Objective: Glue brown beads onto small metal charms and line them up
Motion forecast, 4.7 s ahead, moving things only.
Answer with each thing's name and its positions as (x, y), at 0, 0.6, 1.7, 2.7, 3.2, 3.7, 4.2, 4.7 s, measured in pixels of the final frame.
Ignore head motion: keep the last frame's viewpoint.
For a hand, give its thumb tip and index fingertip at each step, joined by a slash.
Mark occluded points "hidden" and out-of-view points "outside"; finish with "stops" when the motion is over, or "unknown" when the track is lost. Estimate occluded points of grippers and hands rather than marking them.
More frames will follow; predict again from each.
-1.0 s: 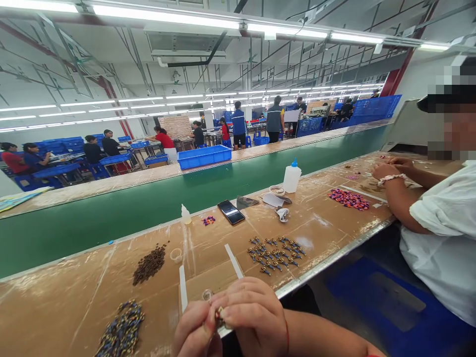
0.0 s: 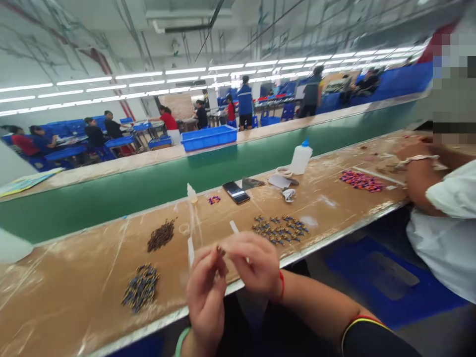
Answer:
small gold and blue metal charm: (220, 251) (214, 252) (275, 222) hidden hidden hidden hidden hidden
small gold and blue metal charm: hidden hidden hidden hidden hidden (105, 333) (187, 282) (198, 279)
left hand: (221, 277)/(218, 257) (214, 278)/(209, 249) (148, 283)/(142, 281) (141, 316)/(136, 315) (141, 315)/(144, 312) (108, 305)/(108, 306) (187, 271)/(184, 279) (171, 258)/(172, 259)
right hand: (233, 253)/(223, 255) (225, 255)/(212, 257) (277, 223)/(276, 226) unknown

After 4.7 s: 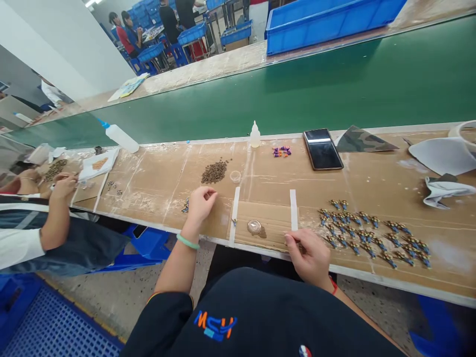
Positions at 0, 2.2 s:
left hand: (216, 195)/(217, 196) (261, 236)/(254, 226)

